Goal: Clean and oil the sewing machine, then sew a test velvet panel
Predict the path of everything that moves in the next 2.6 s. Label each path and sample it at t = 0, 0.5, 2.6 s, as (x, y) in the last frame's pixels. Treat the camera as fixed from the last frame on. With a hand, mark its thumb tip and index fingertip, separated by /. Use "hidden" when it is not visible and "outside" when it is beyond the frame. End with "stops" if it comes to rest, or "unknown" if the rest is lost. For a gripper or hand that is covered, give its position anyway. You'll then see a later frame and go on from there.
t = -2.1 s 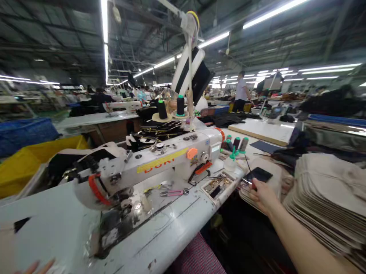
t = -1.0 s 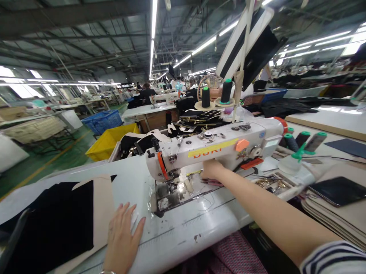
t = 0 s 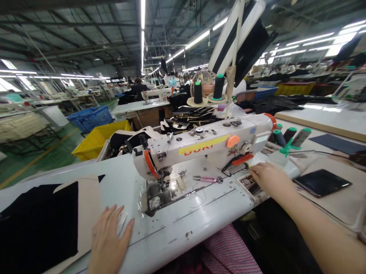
metal bobbin with black thread: (220, 180) (237, 179) hidden
right hand: (247, 172)/(250, 173) (232, 182)/(237, 181) (229, 173)/(229, 170)

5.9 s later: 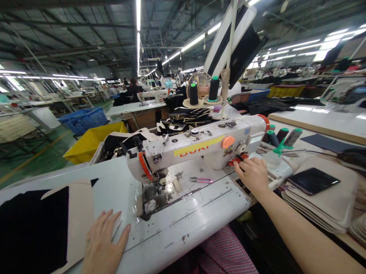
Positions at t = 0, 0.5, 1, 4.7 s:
right hand: (236, 165)/(241, 171) (235, 168)/(231, 163) unknown

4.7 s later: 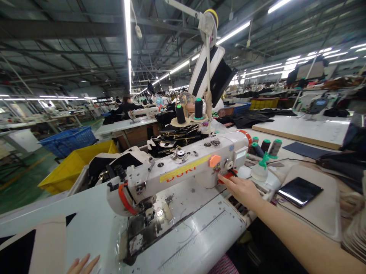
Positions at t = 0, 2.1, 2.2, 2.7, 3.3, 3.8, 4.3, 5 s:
black elastic strap: hidden (216, 181) (216, 181) (221, 179) (234, 182) (233, 184) (220, 189) (221, 182)
right hand: (229, 186)/(220, 178) (224, 192)/(222, 191) (221, 194)/(217, 193) (217, 201)/(210, 198) (242, 206)/(235, 200) (248, 200)/(244, 199) (223, 184)/(223, 186) (225, 183)/(224, 183)

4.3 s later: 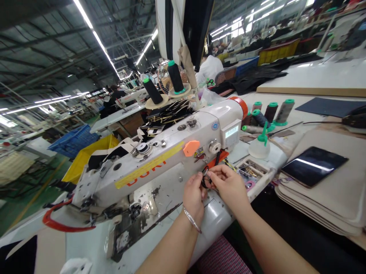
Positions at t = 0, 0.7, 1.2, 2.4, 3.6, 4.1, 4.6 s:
black elastic strap: (206, 178) (207, 170) (216, 169) (225, 150) (223, 154) stops
left hand: (204, 171)/(206, 180) (212, 170)/(213, 174) (206, 168)/(205, 170) (208, 172)/(205, 170) unknown
right hand: (208, 172)/(210, 174) (211, 170)/(212, 169) (215, 170)/(214, 170) (228, 159)/(229, 154) (155, 114)/(160, 112) unknown

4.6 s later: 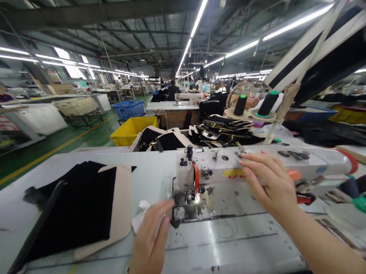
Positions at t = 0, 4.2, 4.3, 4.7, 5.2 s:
left hand: (167, 220)/(173, 205) (210, 231)/(211, 233) (216, 227)/(215, 229) (220, 232)/(215, 232) (220, 224)/(217, 226)

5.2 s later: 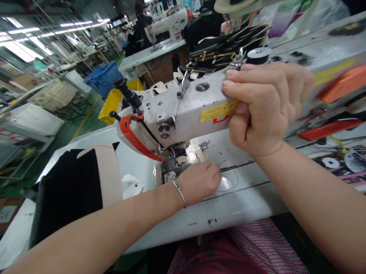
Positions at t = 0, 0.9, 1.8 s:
left hand: (216, 179)/(214, 180) (218, 186)/(213, 186) (217, 173)/(217, 173)

